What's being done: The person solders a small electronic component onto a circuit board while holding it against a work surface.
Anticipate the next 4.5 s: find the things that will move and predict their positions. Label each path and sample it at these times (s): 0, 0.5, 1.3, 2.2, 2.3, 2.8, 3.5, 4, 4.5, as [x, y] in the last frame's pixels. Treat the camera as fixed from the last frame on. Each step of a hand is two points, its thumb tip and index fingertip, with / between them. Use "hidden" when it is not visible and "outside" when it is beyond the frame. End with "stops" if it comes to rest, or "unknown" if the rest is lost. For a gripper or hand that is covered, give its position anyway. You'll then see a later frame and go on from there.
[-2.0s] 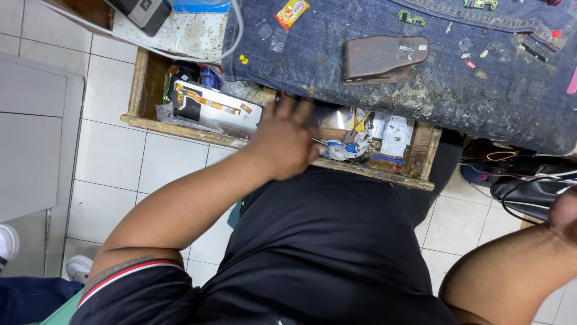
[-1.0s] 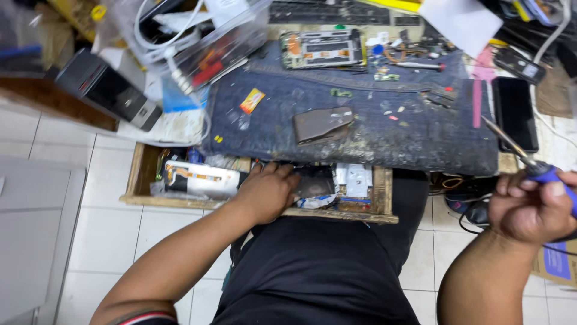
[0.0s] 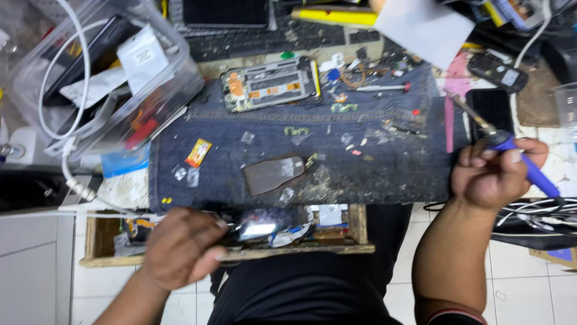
blue-handled soldering iron: [501, 142] [497, 149] [496, 145] [493, 149] [494, 151] [494, 151] [493, 149] stops
left hand: [224, 243]/[219, 223] [303, 71]/[301, 58] [335, 49]/[340, 49] [394, 80]/[404, 55] [398, 84]/[409, 55] [388, 93]/[426, 53] [380, 51]/[399, 32] [377, 41]/[385, 30] [385, 25]/[385, 23]

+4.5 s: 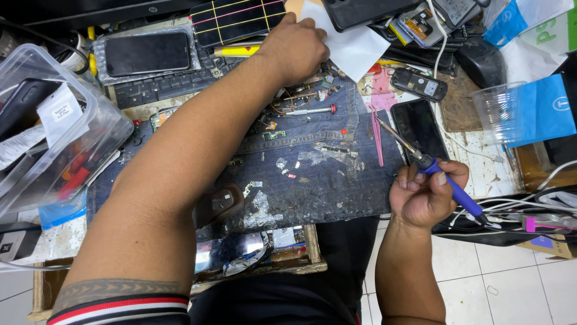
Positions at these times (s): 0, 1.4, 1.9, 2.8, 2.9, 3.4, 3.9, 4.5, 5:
blue-handled soldering iron: [427, 164] [427, 171] [428, 171] [431, 172] [432, 173] [434, 173] [436, 175] [441, 162] [428, 145]
disassembled smartphone: [162, 117] [226, 121] [219, 129] [192, 88] [198, 83] [202, 74] [192, 81] [223, 86] [229, 139]
left hand: [314, 65]/[315, 63] [218, 138]/[218, 90] [203, 159]/[211, 107] [185, 131]/[171, 78] [185, 121]/[171, 84] [184, 103]/[169, 91] [185, 100]/[173, 98] [204, 116]/[192, 105] [216, 166]/[224, 107]
right hand: [443, 177]/[443, 171] [442, 180]/[441, 179] [441, 183]/[442, 181] [444, 182]/[445, 182] [445, 183]/[446, 183] [449, 185]/[449, 184] [450, 188]/[443, 188] [464, 190]/[447, 197] [468, 188]/[449, 194]

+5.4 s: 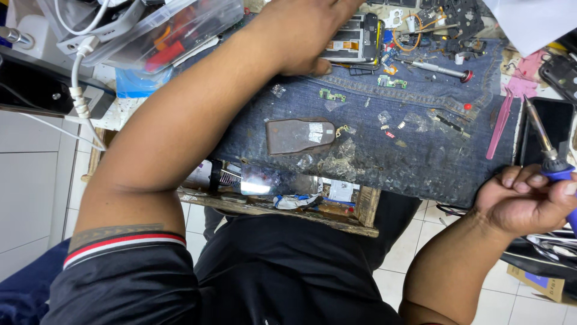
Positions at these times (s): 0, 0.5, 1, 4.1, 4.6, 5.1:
blue-handled soldering iron: [556, 169] [461, 179] [473, 172] [482, 142] [498, 172] [492, 197]
disassembled smartphone: [347, 41] [329, 95] stops
clear plastic tub of tools: [149, 27] [149, 27] [149, 27] hidden [126, 37] [164, 72]
left hand: [323, 70]/outside [266, 110]/[270, 104] [286, 104]/[298, 91] unknown
right hand: [575, 188]/[549, 187] [469, 200]/[489, 183] [478, 190]/[495, 180] [505, 190]/[484, 190] [512, 206]/[492, 204] [496, 215]/[500, 205]

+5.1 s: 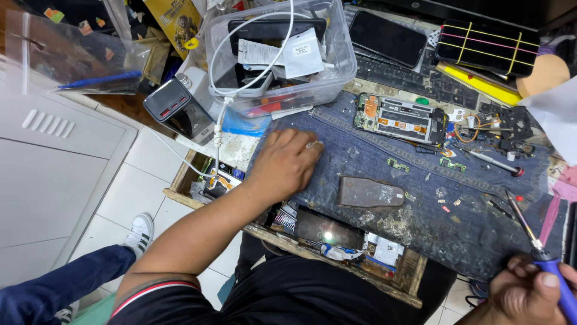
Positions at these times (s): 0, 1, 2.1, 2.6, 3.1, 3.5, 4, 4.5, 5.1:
blue-handled soldering iron: [545, 262] [535, 273] [463, 260] [460, 261] stops
left hand: [315, 162]/[323, 143] [347, 173]/[349, 150] [376, 216]/[397, 194] stops
right hand: [548, 281]/[553, 273] [533, 282]/[552, 284] [460, 271]/[477, 268] [457, 273]/[473, 270] stops

